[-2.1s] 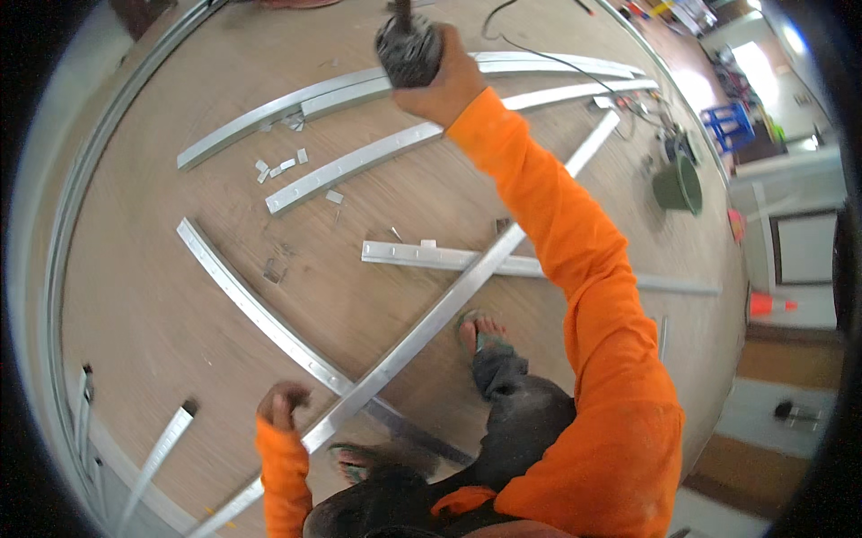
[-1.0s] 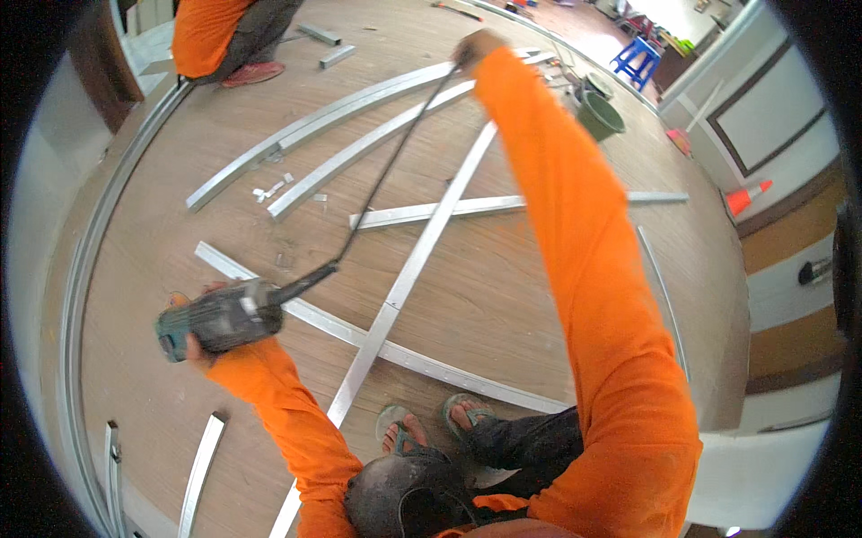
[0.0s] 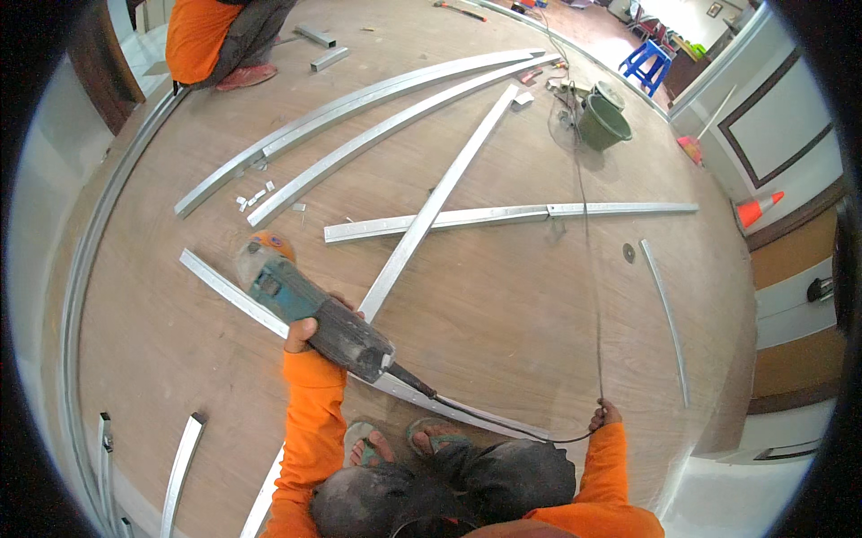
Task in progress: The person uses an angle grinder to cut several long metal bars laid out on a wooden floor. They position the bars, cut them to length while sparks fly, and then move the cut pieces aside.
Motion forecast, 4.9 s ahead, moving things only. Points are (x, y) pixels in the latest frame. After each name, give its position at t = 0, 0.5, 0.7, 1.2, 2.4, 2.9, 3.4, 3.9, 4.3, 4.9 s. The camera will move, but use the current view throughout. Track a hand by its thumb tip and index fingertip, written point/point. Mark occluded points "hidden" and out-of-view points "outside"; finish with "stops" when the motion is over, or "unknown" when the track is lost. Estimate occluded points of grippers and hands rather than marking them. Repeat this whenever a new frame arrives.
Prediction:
angle grinder: (312, 312) (421, 302) (457, 303) (463, 324) (473, 329) (436, 304) (409, 290) (408, 290) (410, 280) (408, 282)
long silver metal bar: (374, 299) (374, 299) (374, 299) (374, 299) (374, 299) (374, 299) (297, 424) stops
left hand: (308, 323)/(336, 298) (456, 335)/(438, 322) (477, 358)/(439, 326) (473, 379)/(463, 366) (483, 392)/(457, 367) (389, 396)/(361, 380) (330, 415)/(311, 404) stops
right hand: (605, 400)/(600, 401) (479, 330)/(480, 302) (440, 332)/(445, 309) (467, 303)/(449, 309) (454, 334)/(452, 348) (426, 314)/(425, 305) (419, 317)/(416, 290) (416, 316)/(414, 292) (421, 310)/(418, 285) (419, 311)/(416, 284)

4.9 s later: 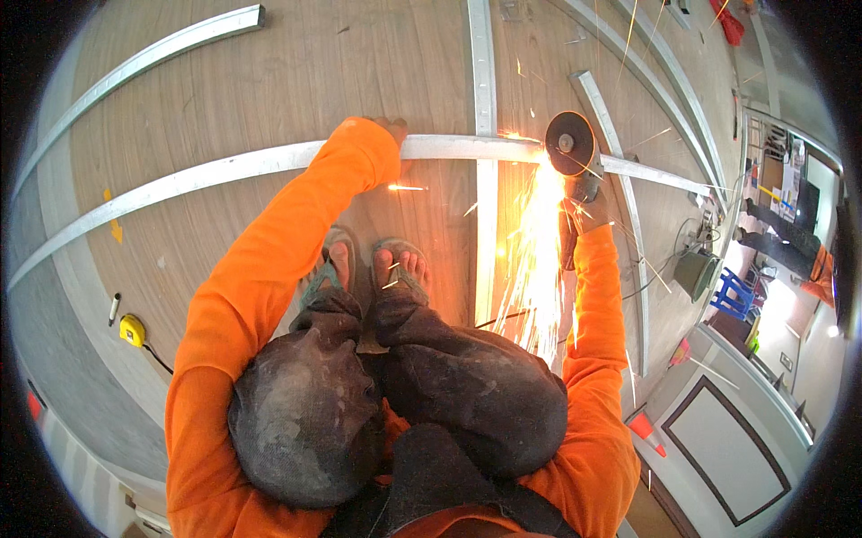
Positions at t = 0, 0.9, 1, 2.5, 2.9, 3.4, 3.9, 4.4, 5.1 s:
angle grinder: (578, 175) (578, 178) (578, 178) (581, 192) (576, 192) (577, 188) (577, 187) (576, 187) (579, 204)
left hand: (402, 162)/(390, 137) (404, 165)/(393, 136) (403, 164)/(391, 136) (403, 181)/(393, 145) (404, 183)/(396, 144) (408, 180)/(396, 145) (406, 179)/(395, 147) (402, 178)/(394, 151) (411, 183)/(393, 155)
right hand: (559, 199)/(575, 181) (561, 202)/(575, 183) (561, 202)/(573, 186) (566, 214)/(579, 196) (560, 212)/(572, 195) (562, 209)/(570, 188) (561, 208)/(568, 191) (560, 211)/(568, 196) (563, 225)/(577, 205)

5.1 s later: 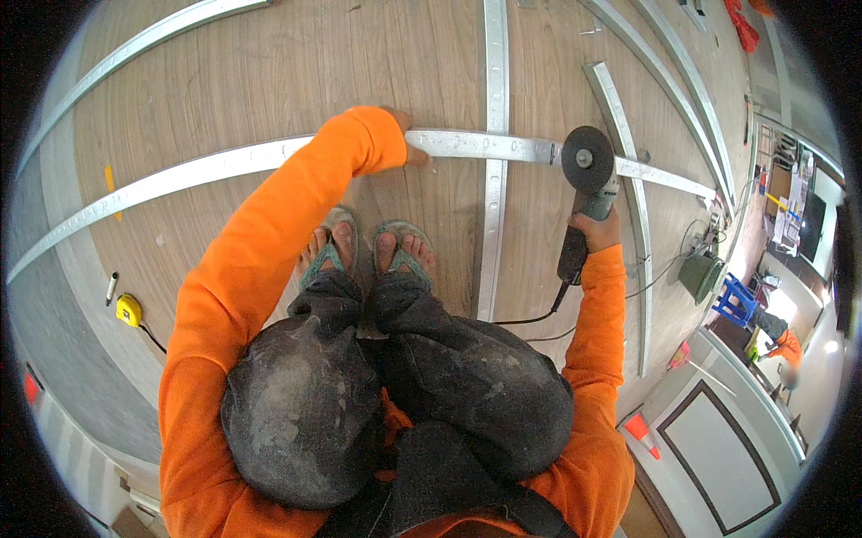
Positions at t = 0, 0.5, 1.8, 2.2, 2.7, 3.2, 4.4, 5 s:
angle grinder: (590, 195) (594, 184) (589, 171) (587, 169) (582, 191) (604, 184) (593, 168) (590, 167)
left hand: (419, 164)/(401, 135) (414, 161)/(403, 126) (414, 159)/(403, 130) (415, 160)/(403, 131) (417, 163)/(401, 131) (413, 147)/(411, 112) (415, 153)/(403, 121) (414, 150)/(404, 119)
right hand: (573, 216)/(587, 196) (575, 203)/(588, 186) (574, 195)/(583, 179) (571, 196)/(581, 180) (566, 212)/(580, 195) (589, 202)/(602, 181) (573, 191)/(584, 172) (572, 191)/(584, 171)

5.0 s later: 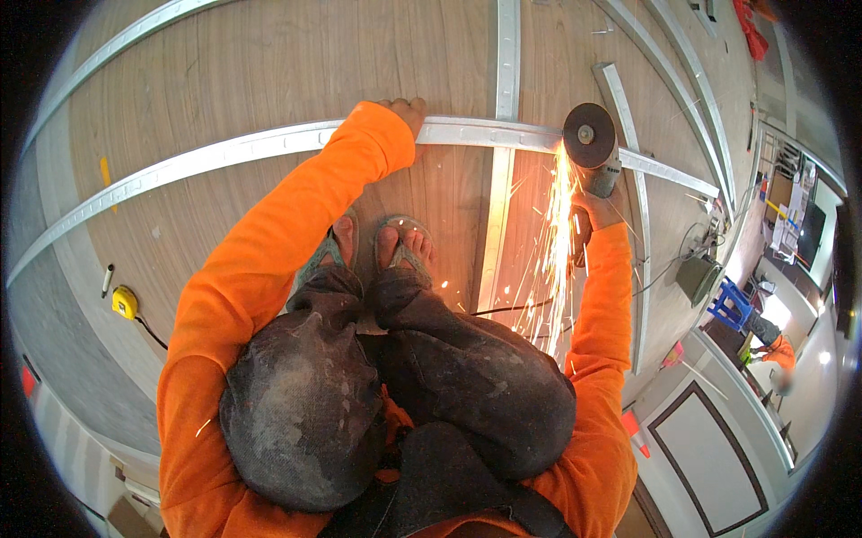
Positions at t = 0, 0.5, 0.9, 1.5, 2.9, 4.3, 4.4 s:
angle grinder: (597, 169) (597, 174) (597, 172) (597, 168) (585, 273) (559, 275) (559, 275)
long silver metal bar: (426, 130) (427, 130) (427, 130) (425, 130) (257, 95) (288, 86) (288, 86)
short silver metal bar piece: hidden hidden hidden hidden (650, 174) (685, 181) (687, 181)
left hand: (420, 144)/(411, 113) (421, 145)/(411, 112) (418, 144)/(410, 113) (420, 143)/(409, 111) (363, 91)/(345, 44) (586, 167)/(578, 142) (588, 166)/(579, 141)
right hand: (578, 192)/(590, 173) (578, 196)/(591, 174) (579, 197)/(588, 179) (580, 198)/(587, 181) (585, 282)/(573, 255) (544, 273)/(549, 275) (544, 273)/(548, 275)

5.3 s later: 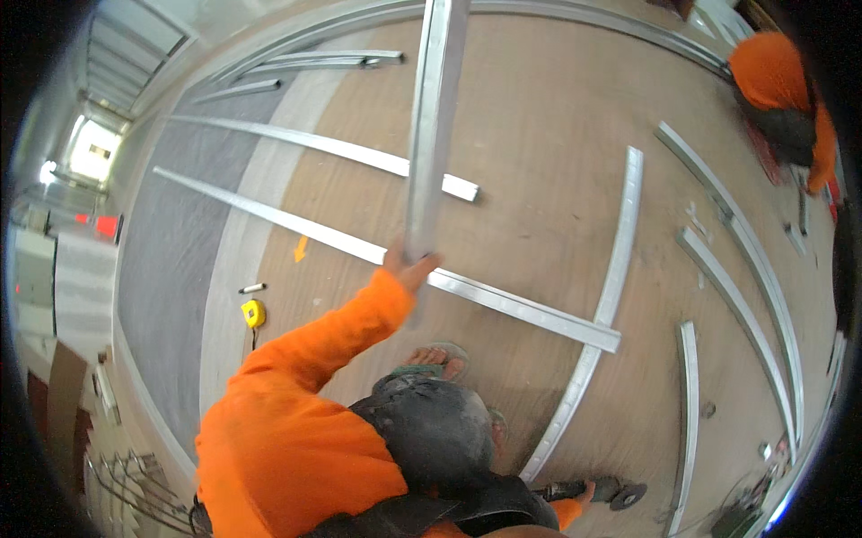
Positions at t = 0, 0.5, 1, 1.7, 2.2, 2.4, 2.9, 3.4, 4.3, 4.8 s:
long silver metal bar: (370, 253) (370, 253) (370, 253) (370, 253) (370, 253) (370, 253) (370, 253) (393, 267) (249, 234) (249, 234)
short silver metal bar piece: (434, 121) (375, 113) (361, 111) (392, 117) stops
long silver metal bar: (323, 144) (323, 144) (323, 144) (333, 151) (359, 185) (367, 203) (470, 242) (435, 220) (394, 199) (409, 243)
left hand: (433, 257)/(422, 246) (446, 140)/(431, 140) (427, 100)/(422, 107) (402, 193)/(401, 168) (515, 282)/(515, 256) (584, 341)/(590, 318) (634, 336)/(628, 312) (464, 321)/(463, 295) (372, 202)/(376, 187) (475, 306)/(474, 279)
right hand: (589, 484)/(582, 483) (587, 478)/(576, 472) (586, 482)/(586, 489) (579, 483)/(593, 487) (579, 470)/(592, 475) (573, 456)/(586, 460) (585, 487)/(594, 496) (586, 481)/(590, 485) (587, 439)/(593, 441) (585, 447)/(586, 447)

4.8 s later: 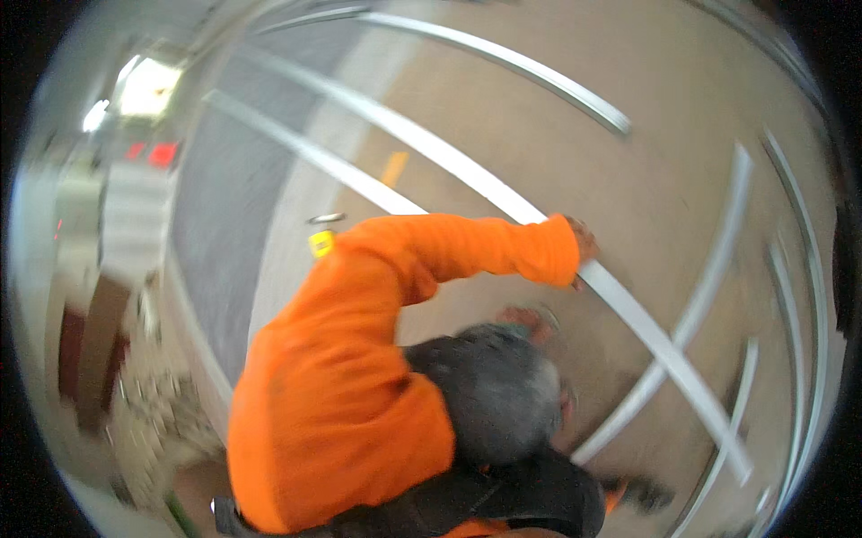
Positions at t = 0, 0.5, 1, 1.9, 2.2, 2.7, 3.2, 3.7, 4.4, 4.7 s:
angle grinder: (636, 492) (642, 482) (643, 486) (650, 476) (707, 436) (695, 368) (668, 474) (658, 488) (656, 469) (651, 468)
long silver metal bar: (519, 208) (691, 378) (611, 306) stops
left hand: (578, 285)/(580, 255) (667, 383)/(685, 352) (550, 279)/(548, 244) (613, 438)/(651, 399) (640, 466)/(649, 432) (619, 426)/(657, 374) (600, 480)/(633, 462) (591, 478)/(618, 468) (600, 471)/(623, 443) (598, 471)/(620, 441)
right hand: (642, 443)/(642, 443) (625, 474)/(629, 487) (630, 473)/(631, 487) (645, 470)/(645, 468) (689, 440)/(694, 427) (681, 382)/(689, 366) (669, 503)/(684, 461) (652, 519)/(670, 477) (654, 494)/(665, 456) (651, 496)/(659, 455)

